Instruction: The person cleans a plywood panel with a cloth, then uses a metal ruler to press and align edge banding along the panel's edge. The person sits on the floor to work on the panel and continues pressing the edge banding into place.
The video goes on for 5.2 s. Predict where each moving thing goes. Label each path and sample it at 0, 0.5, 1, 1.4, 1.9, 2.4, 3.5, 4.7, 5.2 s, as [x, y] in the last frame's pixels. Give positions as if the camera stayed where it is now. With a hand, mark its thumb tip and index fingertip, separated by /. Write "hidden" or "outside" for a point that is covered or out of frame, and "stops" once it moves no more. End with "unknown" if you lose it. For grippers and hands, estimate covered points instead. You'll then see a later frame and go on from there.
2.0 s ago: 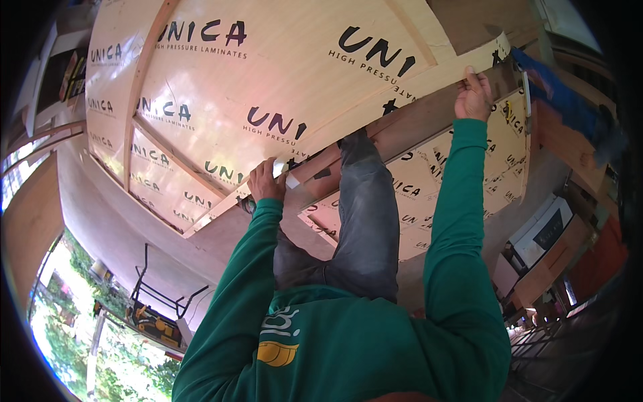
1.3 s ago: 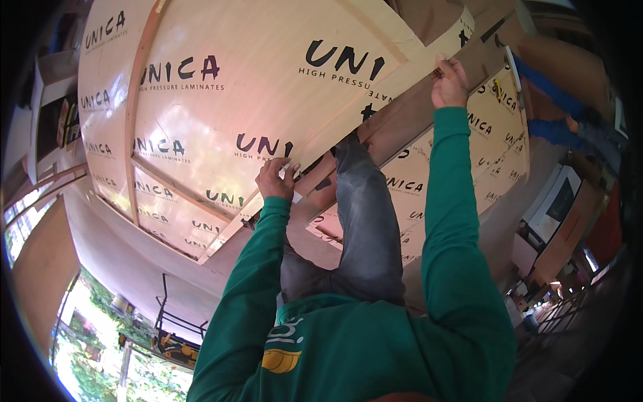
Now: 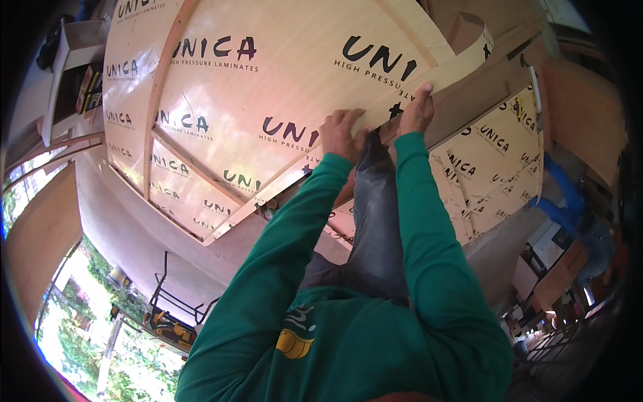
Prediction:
white cloth: hidden hidden outside outside outside hidden outside [211, 222] [229, 211]
long beige edge banding strip: [316, 158] [317, 158] [316, 161] [306, 165] [312, 152] [317, 158] [287, 183] [222, 257] [221, 259]
left hand: [370, 126]/[361, 113] [415, 92]/[413, 81] [365, 120]/[361, 116] [362, 120]/[353, 115] [333, 148]/[324, 143] [338, 150]/[332, 143] [296, 143]/[298, 129] [225, 243]/[226, 240] [216, 238]/[220, 234]
right hand: [432, 83]/[416, 82] [450, 72]/[438, 73] [447, 74]/[440, 75] [436, 71]/[427, 79] outside outside outside [211, 231]/[204, 221] [238, 215]/[231, 215]

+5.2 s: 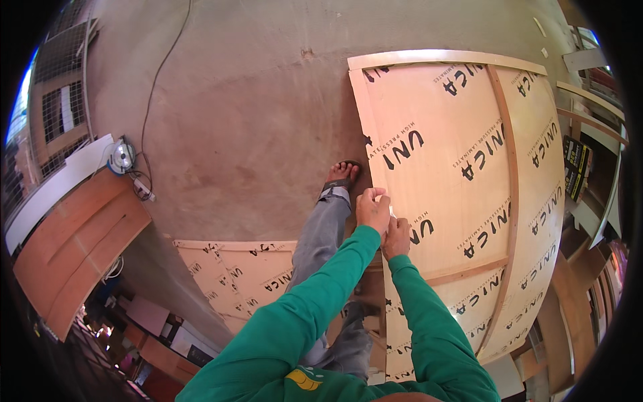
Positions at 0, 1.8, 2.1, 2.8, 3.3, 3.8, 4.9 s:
white cloth: [392, 214] [354, 89] [358, 80] [402, 192] [372, 121] [371, 96] [363, 84]
long beige edge banding strip: [393, 304] [386, 280] [386, 280] [386, 280] [383, 257] [382, 241] [380, 223]
left hand: [386, 195]/[381, 191] [367, 126]/[361, 126] [376, 134]/[367, 133] [388, 158]/[377, 154] [354, 88]/[345, 89] [360, 82]/[352, 85] [356, 66]/[355, 64]
right hand: [382, 229]/[388, 220] [353, 85]/[361, 84] [356, 81]/[368, 79] [383, 204]/[389, 200] [366, 124]/[374, 118] [365, 98]/[370, 94] [359, 86]/[367, 81]

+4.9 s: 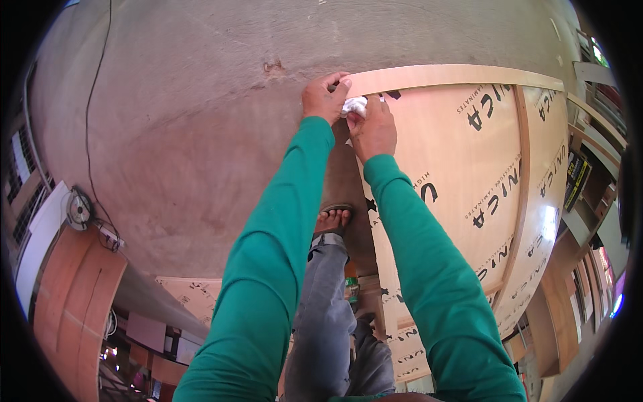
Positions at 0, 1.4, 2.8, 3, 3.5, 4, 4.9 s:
white cloth: [356, 106] [364, 124] [360, 157] [352, 126] [337, 92] [366, 175] [357, 135]
left hand: [349, 83]/[345, 76] [356, 80]/[351, 73] [402, 255]/[396, 244] [392, 242]/[383, 228] [382, 236]/[371, 222] [411, 264]/[401, 250] [399, 228]/[387, 216]
right hand: [353, 115]/[366, 109] [362, 131]/[372, 135] [362, 167]/[370, 163] [355, 140]/[363, 133] [339, 99]/[348, 95] [364, 189]/[371, 184] [368, 150]/[366, 136]

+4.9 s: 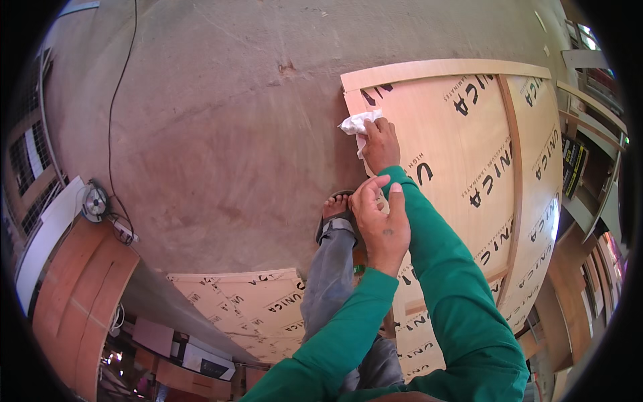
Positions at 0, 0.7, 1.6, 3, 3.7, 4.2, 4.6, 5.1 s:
white cloth: [359, 124] [350, 121] [395, 343] [395, 329] [388, 276] [377, 206] [361, 134] [348, 108]
left hand: [394, 186]/[384, 179] [361, 188]/[351, 182] [410, 251]/[403, 245] [394, 241]/[389, 235] [384, 234]/[380, 228] [354, 206]/[353, 202] [360, 194]/[358, 193] [354, 198]/[349, 195]
right hand: [368, 136]/[366, 124] [356, 133]/[360, 123] [394, 350]/[398, 345] [399, 334]/[403, 327] [394, 281]/[397, 277] [383, 208]/[387, 207] [364, 136]/[371, 131] [353, 91]/[362, 83]

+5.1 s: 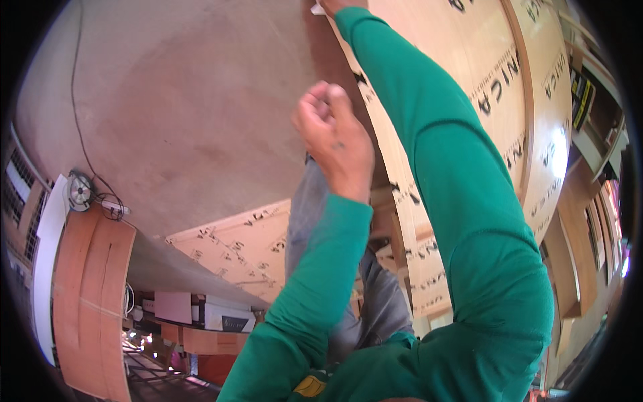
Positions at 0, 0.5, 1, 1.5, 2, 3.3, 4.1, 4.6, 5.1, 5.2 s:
white cloth: [318, 8] [387, 159] [415, 248] [415, 306] [415, 287] [413, 302] [411, 298] [384, 263] [410, 268] [420, 272]
left hand: [335, 89]/[329, 89] [376, 113]/[357, 104] [368, 142]/[361, 141] [369, 133]/[357, 146] [374, 165]/[370, 165] [342, 235]/[340, 204] [335, 259]/[334, 234] [344, 282]/[340, 248] [365, 286]/[341, 245] [346, 287]/[334, 243]
right hand: outside [375, 162]/[376, 156] [403, 250]/[408, 245] [409, 304]/[410, 307] [405, 286]/[409, 287] [410, 298]/[408, 301] [411, 294]/[405, 297] [383, 259]/[388, 258] [413, 262]/[411, 259] [418, 268]/[417, 263]

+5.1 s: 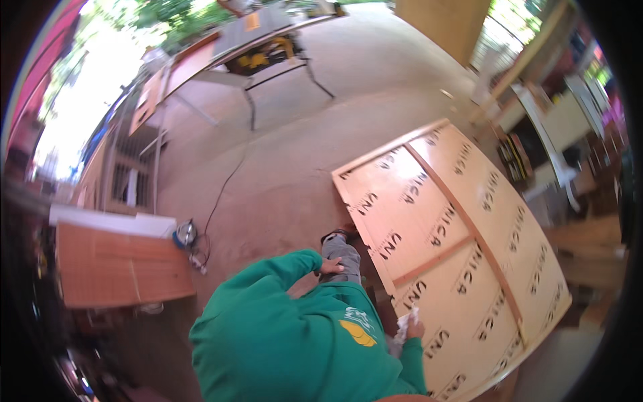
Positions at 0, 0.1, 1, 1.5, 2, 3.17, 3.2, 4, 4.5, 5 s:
white cloth: [407, 323] [415, 323] [342, 335] [322, 317] [444, 307] [454, 305] [454, 305] hidden hidden hidden
left hand: [344, 268]/[337, 261] [333, 267]/[332, 254] [330, 198]/[328, 199] [294, 192]/[296, 189] [278, 187]/[279, 185] [296, 253]/[292, 265] [296, 253]/[293, 266] [287, 232]/[292, 247] [233, 222]/[245, 233] [249, 258]/[261, 267]
right hand: [407, 315]/[411, 324] [411, 317]/[416, 325] [353, 340]/[342, 347] [324, 321]/[329, 325] [432, 308]/[442, 303] [416, 308]/[421, 310] [403, 307]/[407, 310] [398, 261]/[397, 268] [339, 143]/[346, 151] [231, 78]/[233, 73]

